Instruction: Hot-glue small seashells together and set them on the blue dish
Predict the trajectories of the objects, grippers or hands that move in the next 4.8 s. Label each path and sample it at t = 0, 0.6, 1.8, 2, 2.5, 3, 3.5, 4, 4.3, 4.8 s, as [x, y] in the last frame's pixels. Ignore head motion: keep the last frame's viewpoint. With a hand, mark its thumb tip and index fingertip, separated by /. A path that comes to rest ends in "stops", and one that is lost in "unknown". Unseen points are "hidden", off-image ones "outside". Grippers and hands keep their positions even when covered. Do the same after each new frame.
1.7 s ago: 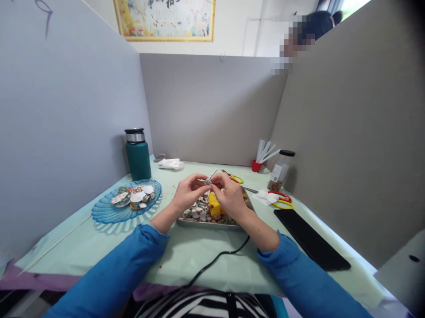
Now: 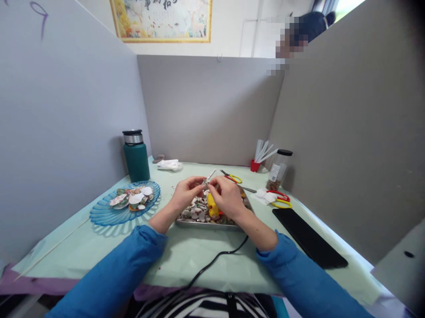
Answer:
right hand: [211, 186]/[210, 187] [207, 188]/[206, 177] [207, 187]/[205, 179] [207, 187]/[204, 179] [206, 187]/[204, 179] [206, 188]/[205, 177] [210, 184]/[207, 182] [212, 182]/[210, 185] stops

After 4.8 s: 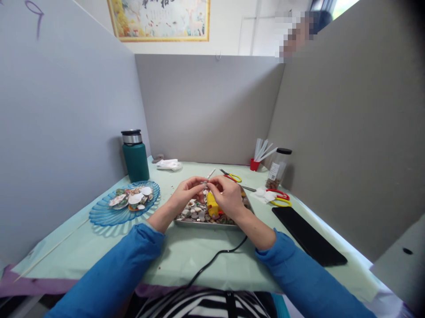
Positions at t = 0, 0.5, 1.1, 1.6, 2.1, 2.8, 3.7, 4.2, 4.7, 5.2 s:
small glued seashell piece: [206, 183] [205, 183] [205, 183] [204, 184] [204, 184] [203, 183] [206, 182] [205, 183] [192, 174] [198, 185]
left hand: [206, 186]/[209, 183] [205, 185]/[208, 183] [204, 185]/[207, 184] [204, 185]/[207, 184] [205, 187]/[209, 181] [202, 183]/[208, 179] [205, 184]/[207, 177] [207, 186]/[208, 181] [195, 177]/[195, 173] [200, 187]/[199, 184]

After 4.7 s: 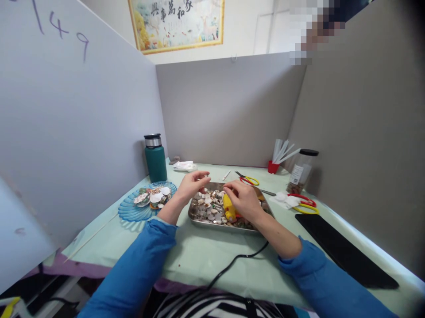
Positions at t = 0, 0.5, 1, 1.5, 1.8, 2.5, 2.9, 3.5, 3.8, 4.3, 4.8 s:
small glued seashell piece: [209, 176] [214, 186] [219, 190] [218, 190] [218, 188] hidden hidden hidden hidden hidden hidden
white tissue: [287, 200] [287, 200] [287, 200] [287, 200] [287, 200] [287, 200] [287, 200] [284, 184] [252, 180] [234, 182] [234, 184]
left hand: [212, 178]/[211, 174] [217, 189]/[215, 185] [221, 192]/[226, 189] [221, 194]/[226, 190] [221, 194]/[225, 189] [173, 191]/[174, 190] [197, 184]/[196, 182] [209, 188]/[209, 188] [229, 186]/[227, 181] [229, 180]/[223, 183] [234, 184]/[231, 186]
right hand: [226, 189]/[224, 190] [226, 188]/[223, 190] [222, 193]/[218, 186] [224, 193]/[219, 189] [224, 193]/[218, 188] [227, 190]/[222, 184] [275, 184]/[272, 185] [286, 184]/[285, 187] [256, 178]/[255, 180] [244, 177]/[242, 180] [237, 184]/[236, 185]

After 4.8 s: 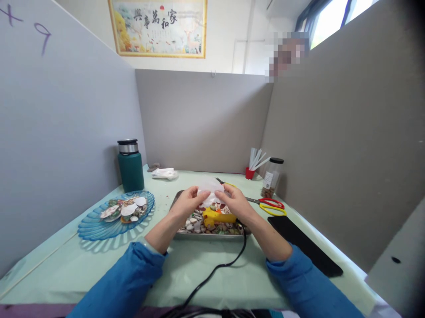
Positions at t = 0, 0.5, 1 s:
right hand: [215, 192]/[214, 193] [216, 192]/[216, 192] [221, 189]/[218, 186]

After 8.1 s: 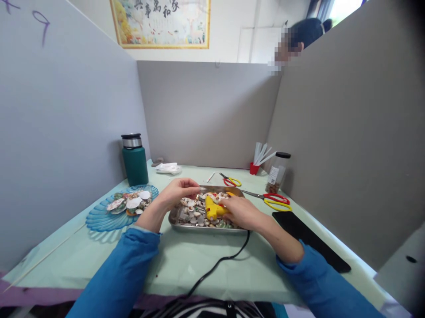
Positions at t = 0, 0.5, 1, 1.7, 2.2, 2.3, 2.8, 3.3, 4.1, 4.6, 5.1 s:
yellow hot glue gun: [214, 208] [224, 183] [221, 191] [217, 196] [216, 199] [215, 198] [216, 197] [217, 196] [216, 199] [221, 192] [219, 193]
small white seashell: [201, 189] [195, 183] [196, 182] stops
left hand: [201, 189]/[199, 189] [197, 182]/[193, 181] stops
right hand: [224, 214]/[223, 208] [221, 194]/[220, 192] [220, 198]/[218, 193] [224, 204]/[216, 194] [223, 205]/[215, 195] [223, 205]/[215, 194] [222, 204]/[216, 195] [223, 203]/[217, 194] [222, 205]/[215, 195] [220, 200]/[218, 194] [218, 202]/[217, 197]

